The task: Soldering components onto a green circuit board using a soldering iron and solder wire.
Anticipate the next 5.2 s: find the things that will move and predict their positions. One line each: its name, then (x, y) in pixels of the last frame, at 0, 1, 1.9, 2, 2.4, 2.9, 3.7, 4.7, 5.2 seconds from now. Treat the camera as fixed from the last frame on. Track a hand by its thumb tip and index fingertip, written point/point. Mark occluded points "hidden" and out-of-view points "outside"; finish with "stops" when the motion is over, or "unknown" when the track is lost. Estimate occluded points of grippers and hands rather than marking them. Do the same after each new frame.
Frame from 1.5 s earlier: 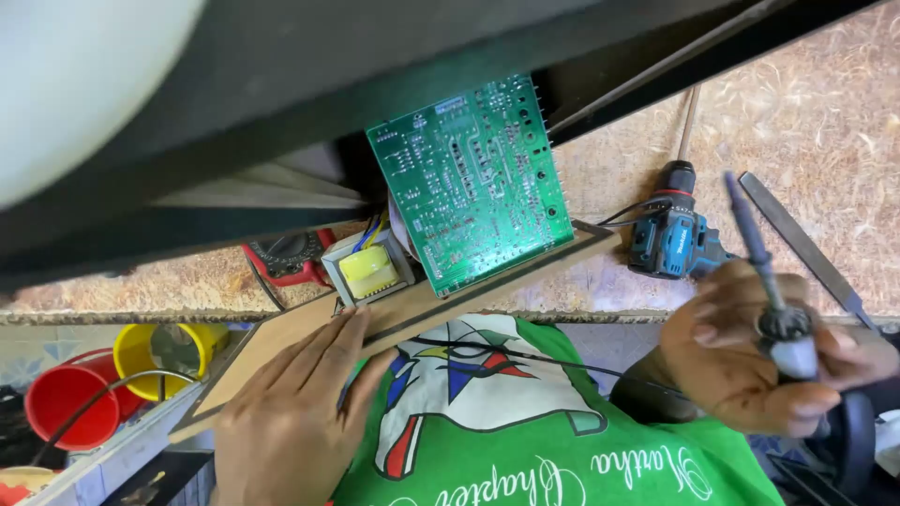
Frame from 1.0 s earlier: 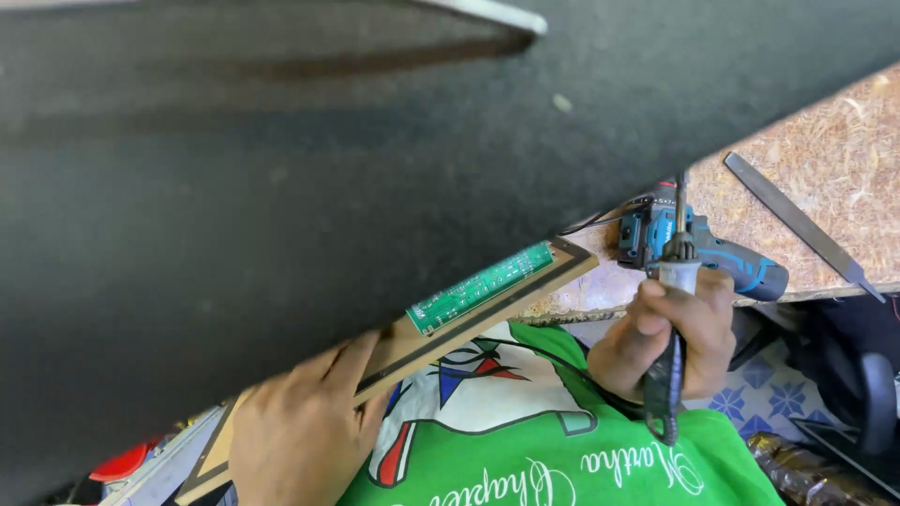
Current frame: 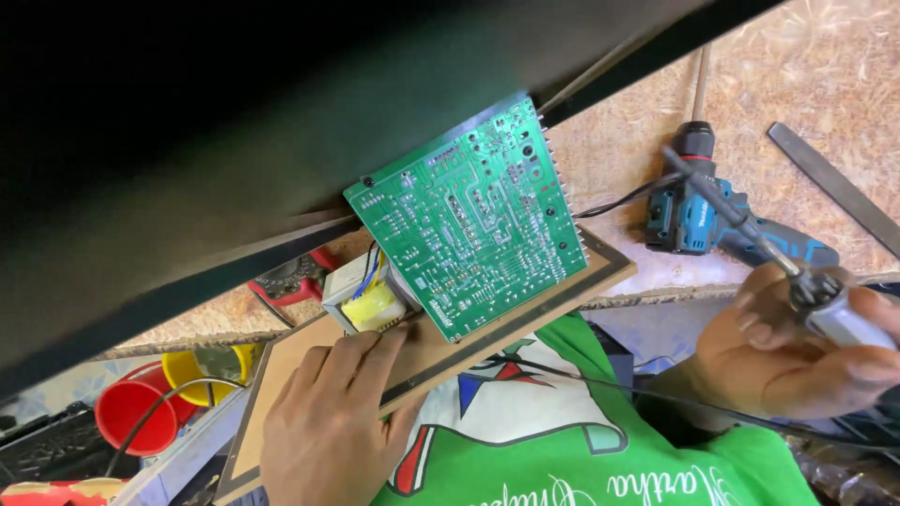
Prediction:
soldering iron: (813, 292) (761, 291) (810, 296) (791, 296) (736, 274) (725, 265) (722, 261) (732, 287) (810, 258)
left hand: (428, 387)/(397, 328) (413, 393)/(418, 328) (398, 400)/(404, 338) (404, 397)/(402, 338) (408, 394)/(406, 337) (411, 388)/(407, 336) (410, 387)/(406, 339) (406, 385)/(398, 322) (440, 329)/(421, 341)
right hand: (876, 361)/(853, 303) (879, 367)/(776, 302) (842, 352)/(759, 306) (848, 357)/(781, 306) (838, 316)/(785, 266) (822, 296)/(758, 258) (821, 291)/(750, 259) (765, 325)/(757, 277) outside/(864, 243)

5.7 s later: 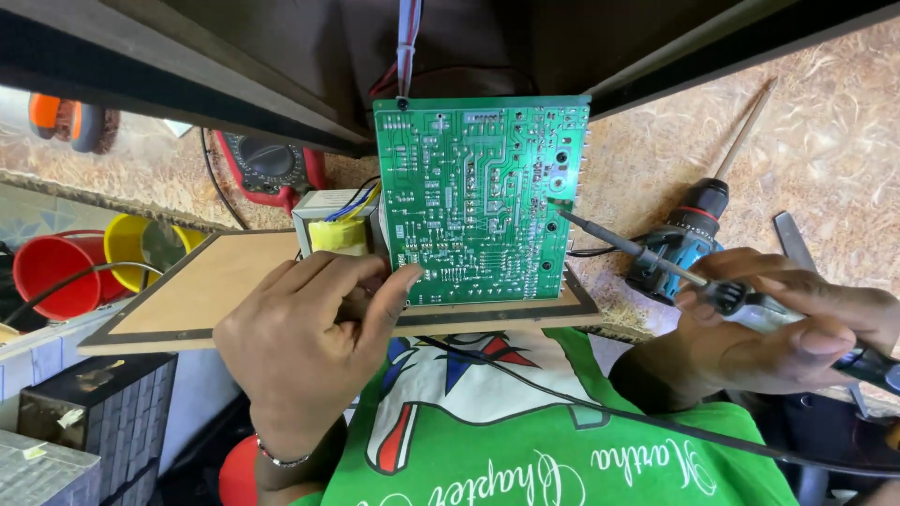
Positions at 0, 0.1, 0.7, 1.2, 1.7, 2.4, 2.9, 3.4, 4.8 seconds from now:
soldering iron: (731, 298) (736, 293) (738, 277) (734, 276) (738, 287) (737, 258) (767, 340) (749, 359) (790, 268)
left hand: (417, 264)/(381, 280) (422, 261)/(386, 277) (417, 248)/(388, 267) stops
right hand: (824, 358)/(782, 329) (806, 344)/(790, 296) (764, 297)/(781, 299) (844, 339)/(748, 287) (847, 341)/(788, 275) (850, 311)/(746, 271) (741, 419)/(745, 377) (713, 395)/(678, 366) outside/(844, 290)

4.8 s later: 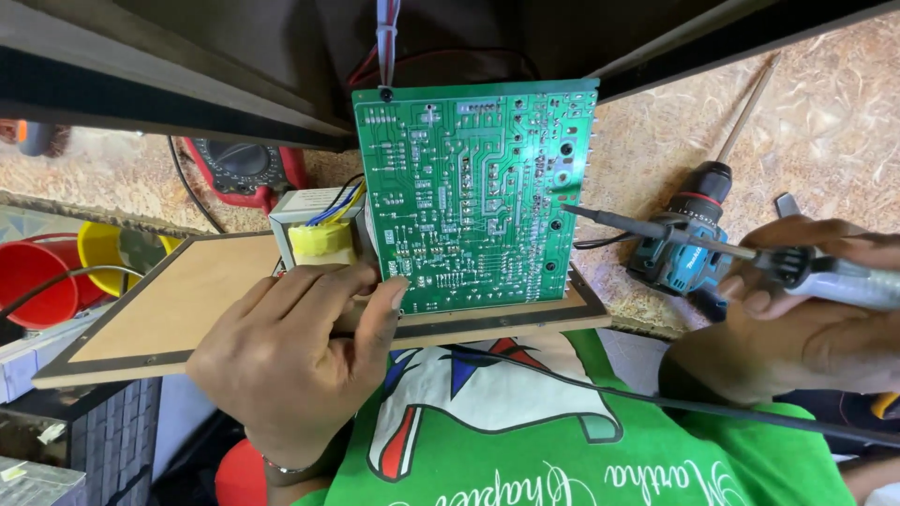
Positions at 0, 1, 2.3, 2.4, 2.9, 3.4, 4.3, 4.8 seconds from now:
soldering iron: (787, 264) (825, 289) (792, 296) (795, 297) (807, 316) (784, 322) (745, 342) (793, 370)
right hand: outside/(844, 287) (884, 382)/(781, 324) (861, 327)/(764, 309) (890, 351)/(770, 313) (895, 385)/(776, 326) (855, 331)/(775, 318) (840, 435)/(792, 353) (849, 471)/(813, 390)

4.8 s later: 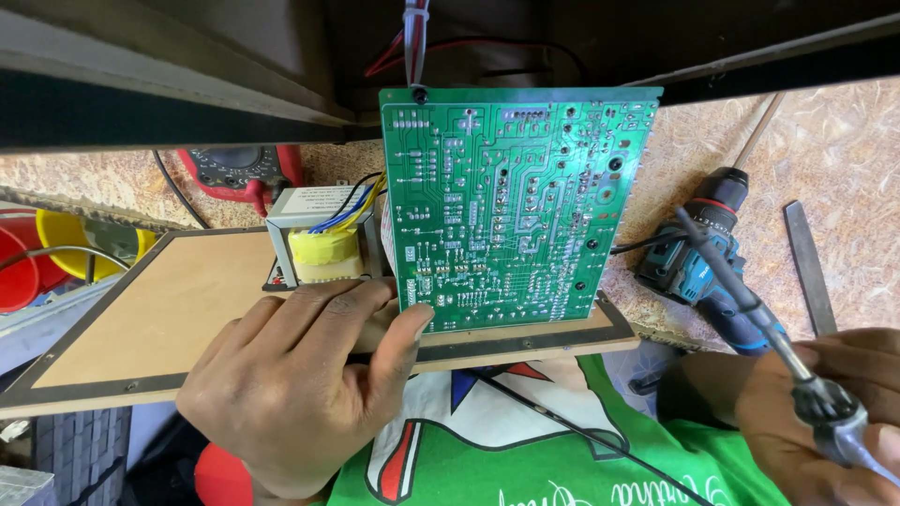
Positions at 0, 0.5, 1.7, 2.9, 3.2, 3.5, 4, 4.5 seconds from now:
soldering iron: (818, 396) (738, 347) (778, 404) (738, 336) (739, 305) (728, 324) (791, 335) outside
green circuit board mounted on a wooden panel: (510, 212) (497, 196) (483, 201) (515, 218) (534, 197) (519, 206) (504, 223) (505, 241)
left hand: (426, 298)/(382, 289) (439, 282)/(395, 289) (438, 358)/(396, 314) (410, 409)/(387, 343) outside outside outside unknown
right hand: (875, 503)/(838, 418) (659, 387)/(682, 369) (877, 486)/(775, 418) (678, 358)/(712, 354) (646, 296)/(704, 334) (638, 319)/(703, 343) (684, 368)/(739, 339) outside/(859, 408)

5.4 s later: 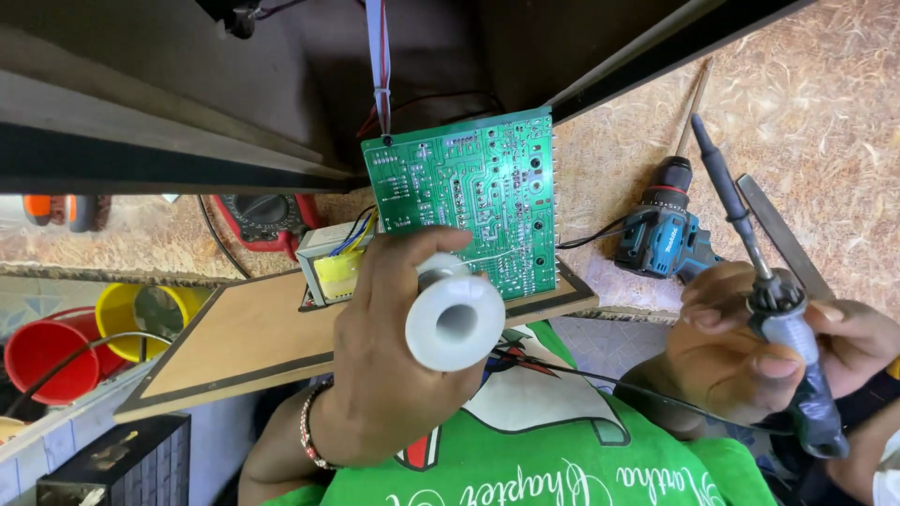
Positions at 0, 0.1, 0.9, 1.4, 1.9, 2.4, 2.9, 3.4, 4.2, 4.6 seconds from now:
soldering iron: (776, 302) (777, 301) (708, 291) (704, 272) (700, 270) (702, 269) (697, 267) (698, 264) (690, 231) (761, 329)
white spool of solder wire: (451, 312) (464, 300) (455, 285) (455, 281) (453, 276) (453, 277) (451, 276) (451, 280) (450, 280) (444, 297)
left hand: (485, 307)/(457, 250) (493, 308)/(458, 246) (484, 244)/(469, 238) (480, 233)/(467, 229) (480, 225)/(464, 224) (480, 224)/(464, 224) (475, 226)/(463, 226) (472, 226)/(461, 230) (470, 232)/(459, 232) (466, 250)/(456, 241)
right hand: (790, 361)/(745, 322) (818, 370)/(817, 328) (765, 343)/(795, 334) (791, 315)/(708, 281) (798, 294)/(735, 272) (798, 293)/(734, 263) (794, 288)/(732, 265) (794, 286)/(733, 263) (772, 208)/(710, 230) (777, 397)/(742, 339)

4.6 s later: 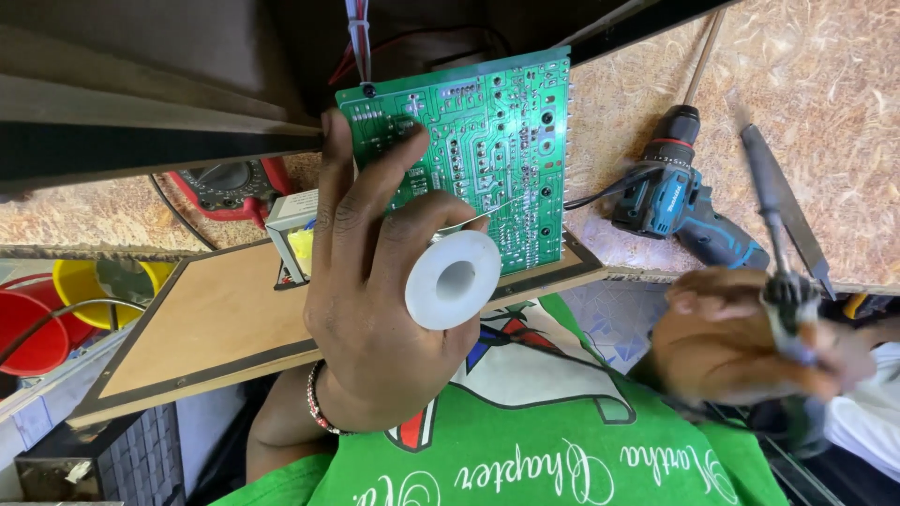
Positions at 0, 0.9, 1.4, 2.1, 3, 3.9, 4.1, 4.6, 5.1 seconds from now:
soldering iron: (787, 295) (597, 290) (775, 290) (719, 247) (721, 239) (709, 247) (717, 246) (710, 243) (735, 235)
white spool of solder wire: (451, 277) (470, 288) (459, 297) (440, 295) stops
green circuit board mounted on a wooden panel: (460, 171) (487, 163) (469, 170) (457, 172) stops
left hand: (477, 220)/(465, 209) (500, 265)/(498, 237) (489, 261)/(483, 247) (474, 271)/(462, 234) stops
right hand: (799, 365)/(766, 306) (570, 316)/(565, 308) (845, 402)/(819, 298) (848, 275)/(765, 248) (858, 260)/(759, 234) (838, 285)/(773, 250) (841, 282)/(779, 251) (839, 276)/(758, 250) (853, 286)/(798, 236)

